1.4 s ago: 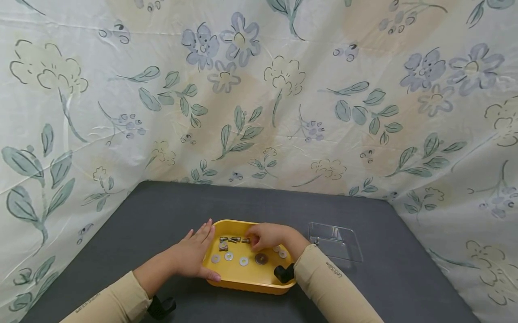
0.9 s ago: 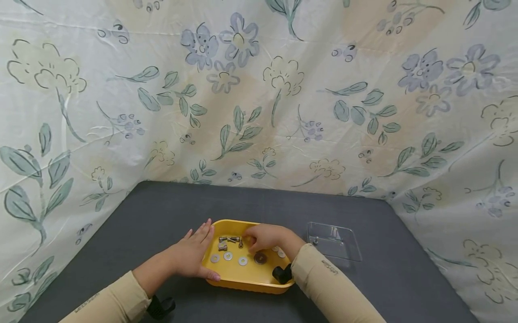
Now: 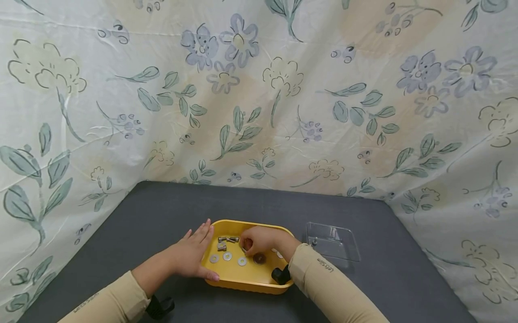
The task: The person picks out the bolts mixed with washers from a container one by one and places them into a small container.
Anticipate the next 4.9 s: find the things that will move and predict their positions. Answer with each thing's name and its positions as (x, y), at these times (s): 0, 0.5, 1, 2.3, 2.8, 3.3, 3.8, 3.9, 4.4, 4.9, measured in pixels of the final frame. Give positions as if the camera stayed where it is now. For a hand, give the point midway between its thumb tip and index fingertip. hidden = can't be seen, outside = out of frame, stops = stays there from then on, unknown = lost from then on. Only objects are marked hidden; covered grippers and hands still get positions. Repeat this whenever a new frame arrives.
small silver bolt: (244, 249) (244, 248) (252, 234) (303, 212) (318, 215) (325, 219) (331, 224) (332, 225) (315, 250) (315, 250)
right hand: (245, 254) (248, 250) (253, 238) (304, 214) (321, 217) (328, 223) (334, 226) (334, 226) (330, 225) (327, 219)

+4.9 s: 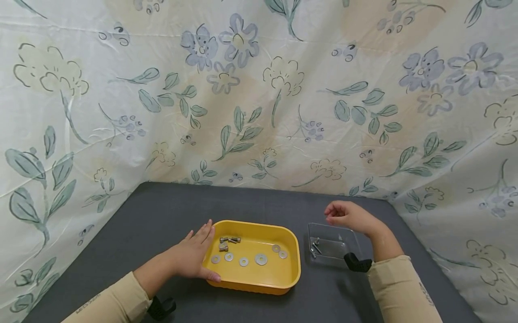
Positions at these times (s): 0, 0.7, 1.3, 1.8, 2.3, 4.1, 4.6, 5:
thick dark metal bolt: (235, 240) (235, 240) (235, 240) (235, 240) (235, 240) (244, 244) (247, 249) (248, 248)
right hand: (329, 220) (315, 216) (279, 221) (251, 233) (238, 241) (244, 250) (249, 256) (250, 255)

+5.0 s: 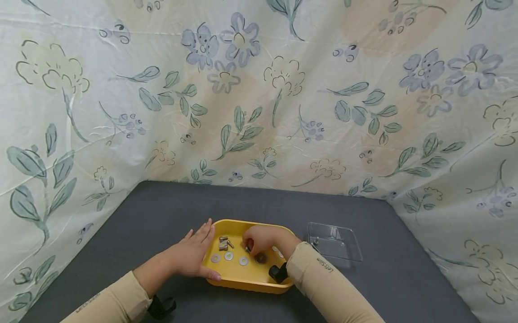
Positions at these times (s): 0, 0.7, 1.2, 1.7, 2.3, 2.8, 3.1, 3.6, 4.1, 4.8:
thick dark metal bolt: (248, 248) (250, 238) (265, 227) (290, 218) (318, 223) (323, 228) (325, 230) (317, 247) stops
right hand: (250, 254) (252, 244) (268, 232) (292, 223) (321, 227) (327, 233) (327, 234) (327, 231) (326, 231) (318, 226)

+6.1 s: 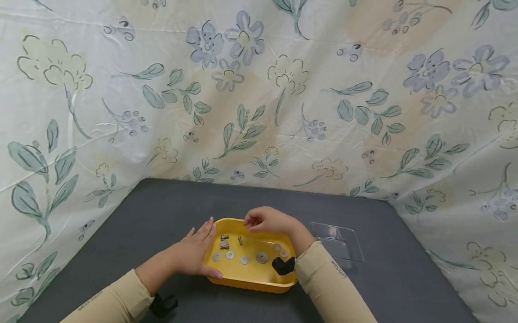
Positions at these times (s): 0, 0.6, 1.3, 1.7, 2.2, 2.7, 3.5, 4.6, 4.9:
thin silver bolt: (240, 240) (240, 239) (243, 247) (243, 248) (243, 246) (238, 235) (279, 216) (315, 220) (321, 221)
right hand: (248, 230) (241, 245) (244, 252) (245, 255) (245, 250) (240, 239) (280, 220) (317, 223) (324, 224)

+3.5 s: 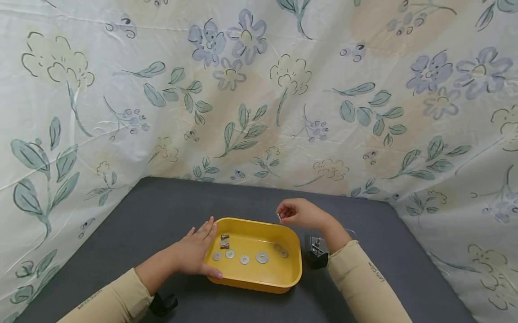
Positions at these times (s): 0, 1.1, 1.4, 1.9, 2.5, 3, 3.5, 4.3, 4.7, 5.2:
thin silver bolt: (279, 216) (316, 220) (322, 222) (318, 246) hidden hidden hidden hidden hidden hidden
right hand: (280, 220) (318, 224) (324, 225) (325, 224) (324, 222) (314, 218) (296, 214) (253, 226) (238, 236) (230, 246)

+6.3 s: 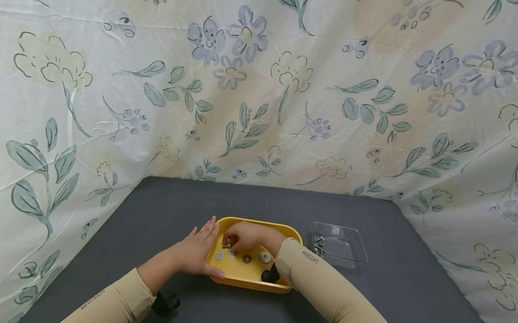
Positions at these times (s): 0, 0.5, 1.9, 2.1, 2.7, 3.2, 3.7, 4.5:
silver hex bolt: (227, 246) (225, 248) (223, 251) (223, 251) (224, 243) (234, 234) (258, 220) (307, 212)
right hand: (229, 248) (226, 249) (224, 253) (224, 253) (227, 248) (236, 237) (260, 223) (310, 216)

